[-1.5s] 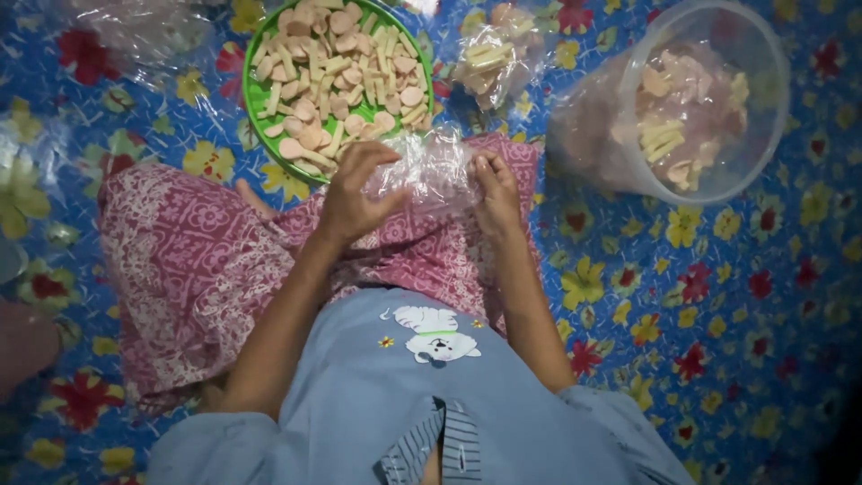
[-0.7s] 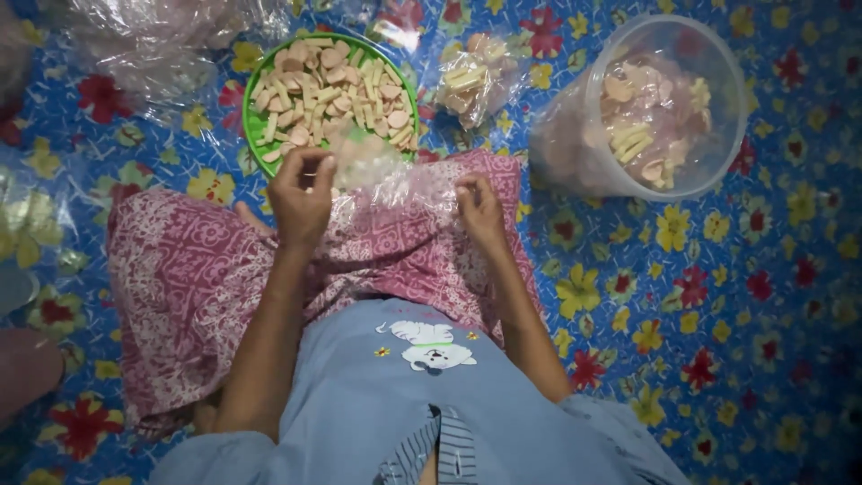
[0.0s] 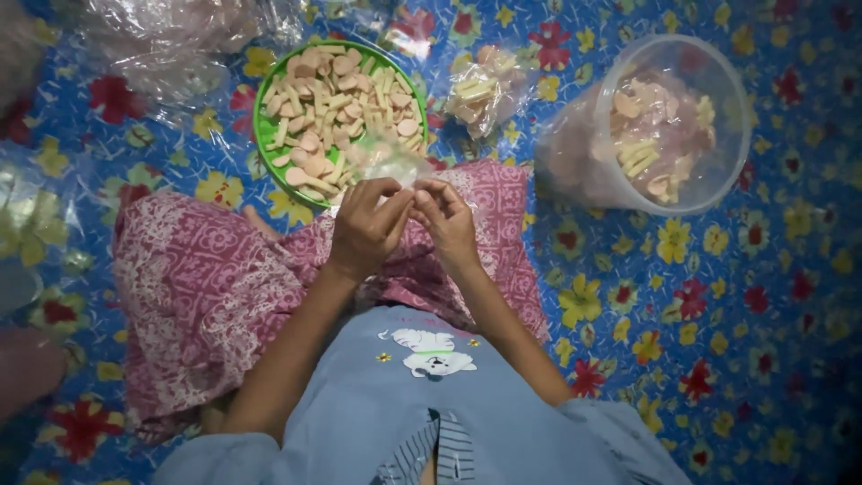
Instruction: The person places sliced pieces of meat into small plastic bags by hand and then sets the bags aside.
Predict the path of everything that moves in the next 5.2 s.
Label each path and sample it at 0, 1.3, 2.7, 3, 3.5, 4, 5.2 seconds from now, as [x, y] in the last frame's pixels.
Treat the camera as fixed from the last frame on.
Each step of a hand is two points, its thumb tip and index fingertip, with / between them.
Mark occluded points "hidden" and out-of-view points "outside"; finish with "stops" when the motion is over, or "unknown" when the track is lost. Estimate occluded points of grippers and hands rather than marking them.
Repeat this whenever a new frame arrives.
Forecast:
small clear plastic bag: [391, 170] [381, 187] [385, 200] [376, 199] [367, 186] [327, 172] [357, 182]
left hand: [410, 201]/[414, 192] [366, 197]/[360, 200] [380, 228]/[366, 186] [374, 239]/[369, 205] [354, 210]/[348, 198] [310, 171]/[309, 176] [336, 185]/[329, 178]
right hand: [421, 195]/[420, 183] [397, 197]/[403, 195] [432, 232]/[414, 227] [402, 228]/[387, 230] [392, 209]/[375, 208] [425, 135]/[420, 124] [387, 164]/[391, 155]

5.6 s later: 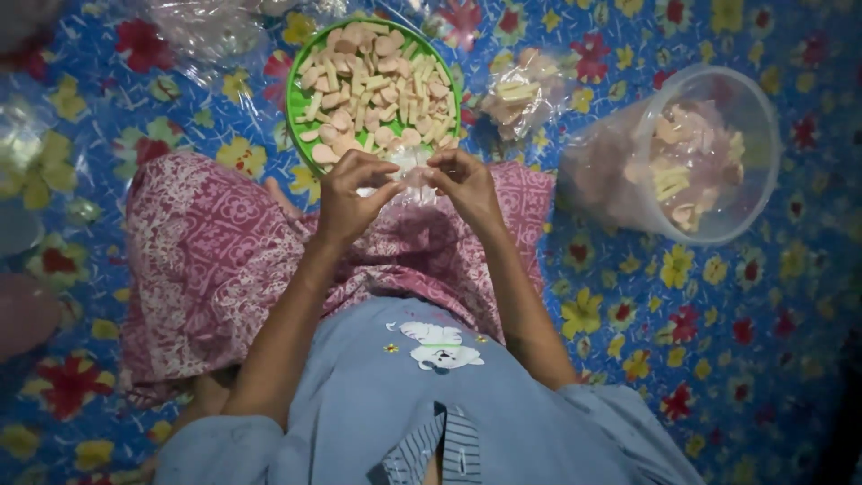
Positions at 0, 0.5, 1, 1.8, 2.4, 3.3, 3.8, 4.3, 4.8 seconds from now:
small clear plastic bag: [409, 175] [420, 180] [402, 178] [301, 124] [324, 136] [394, 171] [396, 173] [373, 168] [316, 138]
left hand: [402, 185]/[396, 167] [414, 201]/[407, 181] [392, 200]/[384, 176] [284, 131]/[265, 123] [304, 139]/[283, 126] [393, 186]/[381, 164] [394, 191]/[383, 169] [372, 184]/[357, 157] [316, 148]/[294, 132]
right hand: [427, 174]/[432, 161] [432, 193]/[438, 183] [417, 189]/[418, 182] [345, 144]/[345, 121] [365, 136]/[363, 128] [414, 172]/[413, 160] [413, 177]/[412, 169] [392, 170]/[389, 166] [393, 135]/[390, 123]

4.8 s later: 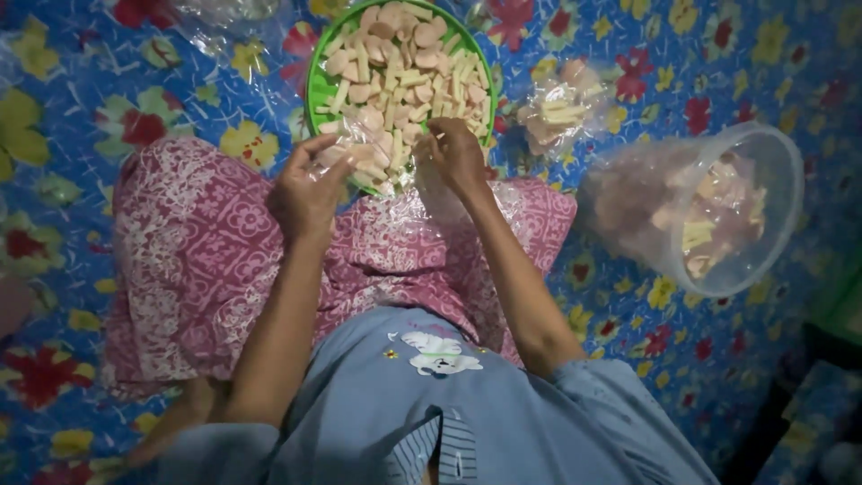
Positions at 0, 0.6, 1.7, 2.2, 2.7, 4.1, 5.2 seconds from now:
small clear plastic bag: [356, 148] [365, 145] [430, 191] [426, 210] [412, 216] [575, 118] [578, 116]
left hand: [354, 160]/[331, 138] [365, 166]/[345, 144] [438, 223]/[427, 187] [436, 230]/[430, 196] [418, 212]/[416, 206] [397, 184]/[403, 167] [430, 225]/[425, 211]
right hand: [429, 138]/[427, 124] [414, 142]/[421, 135] [466, 202]/[463, 192] [453, 225]/[456, 207] [438, 233]/[443, 219] [597, 140]/[602, 125] [455, 230]/[459, 213]

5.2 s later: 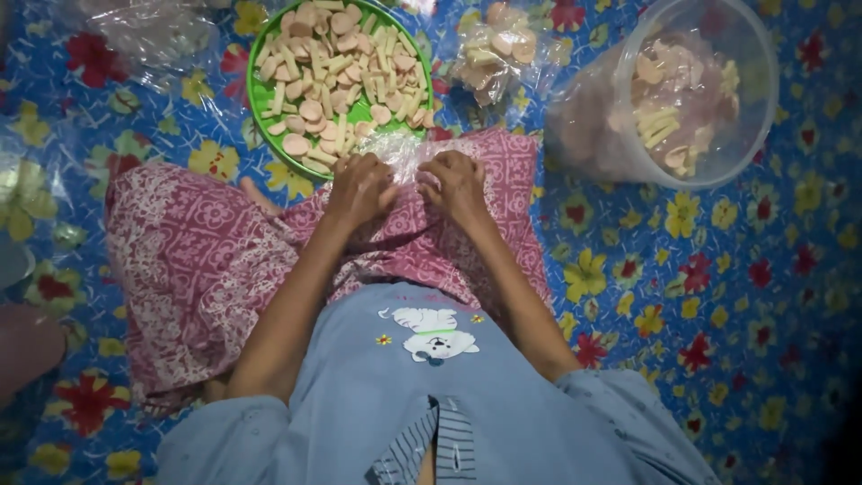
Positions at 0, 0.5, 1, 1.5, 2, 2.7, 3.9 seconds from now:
small clear plastic bag: [400, 159] [402, 161] [392, 150] [361, 160] [346, 150] [382, 168] [372, 181]
left hand: [395, 189]/[387, 176] [398, 193]/[388, 184] [372, 157]/[370, 154] [346, 153]/[343, 149] [324, 144]/[323, 126] [380, 172]/[378, 151] [372, 178]/[362, 186]
right hand: [422, 189]/[420, 171] [420, 194]/[418, 181] [419, 197]/[421, 187] [362, 184]/[365, 125] [366, 168]/[365, 153] [394, 165]/[394, 155] [398, 179]/[376, 191]

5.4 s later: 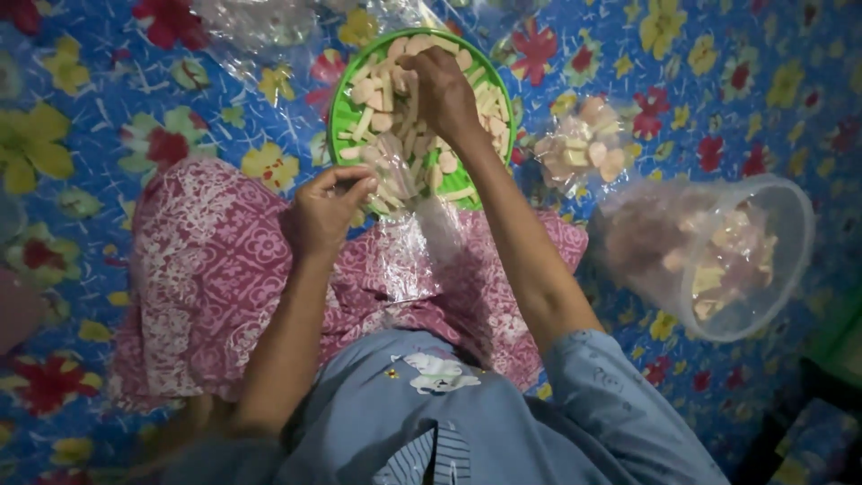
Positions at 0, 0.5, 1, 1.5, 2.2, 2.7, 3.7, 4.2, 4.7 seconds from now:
small clear plastic bag: [384, 170] [382, 168] [411, 182] [427, 219] [425, 231] [408, 207] [378, 179] [422, 214] [435, 237]
left hand: [369, 185]/[361, 178] [364, 176]/[359, 171] [393, 196]/[389, 186] [409, 232]/[407, 220] [415, 248]/[412, 226] [394, 217]/[388, 202] [346, 190]/[335, 167] [413, 235]/[410, 210] [435, 258]/[433, 218]
right hand: [417, 74]/[405, 61] [433, 106]/[431, 99] [444, 169]/[452, 161] [446, 211]/[455, 200] [435, 225]/[440, 215] [424, 198]/[427, 193] [408, 166]/[412, 155] [440, 208]/[441, 194] [448, 234]/[456, 214]

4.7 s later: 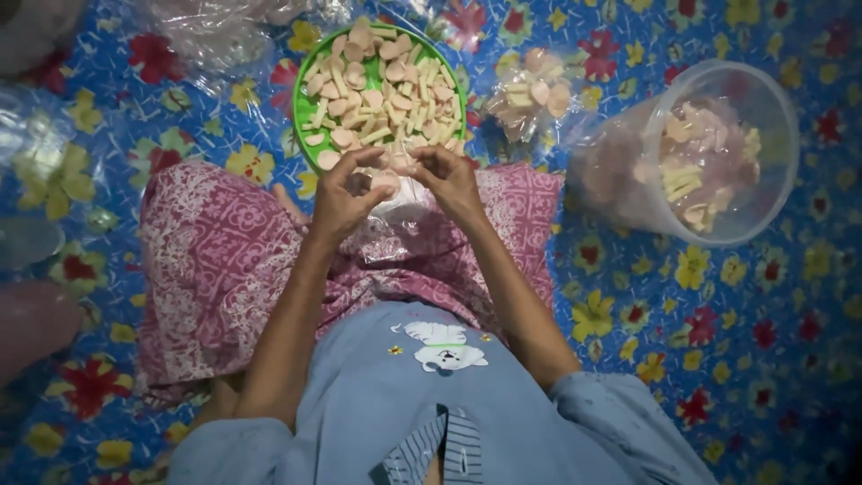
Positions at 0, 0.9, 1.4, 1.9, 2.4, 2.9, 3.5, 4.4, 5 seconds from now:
small clear plastic bag: [392, 172] [347, 155] [287, 136] [317, 139] [354, 145] [378, 163] [390, 203] [387, 201] [384, 199]
left hand: [394, 190]/[381, 149] [336, 174]/[318, 139] [273, 137]/[240, 117] [298, 147]/[271, 119] [339, 158]/[315, 127] [380, 174]/[347, 126] [388, 193]/[378, 173] [387, 187]/[383, 178] [376, 169]/[379, 181]
right hand: [405, 170]/[411, 152] [373, 159]/[372, 149] [346, 152]/[335, 124] [353, 129]/[350, 116] [388, 141]/[388, 129] [393, 176]/[399, 153] [409, 188]/[401, 176] [396, 187]/[399, 182] [400, 184]/[406, 184]

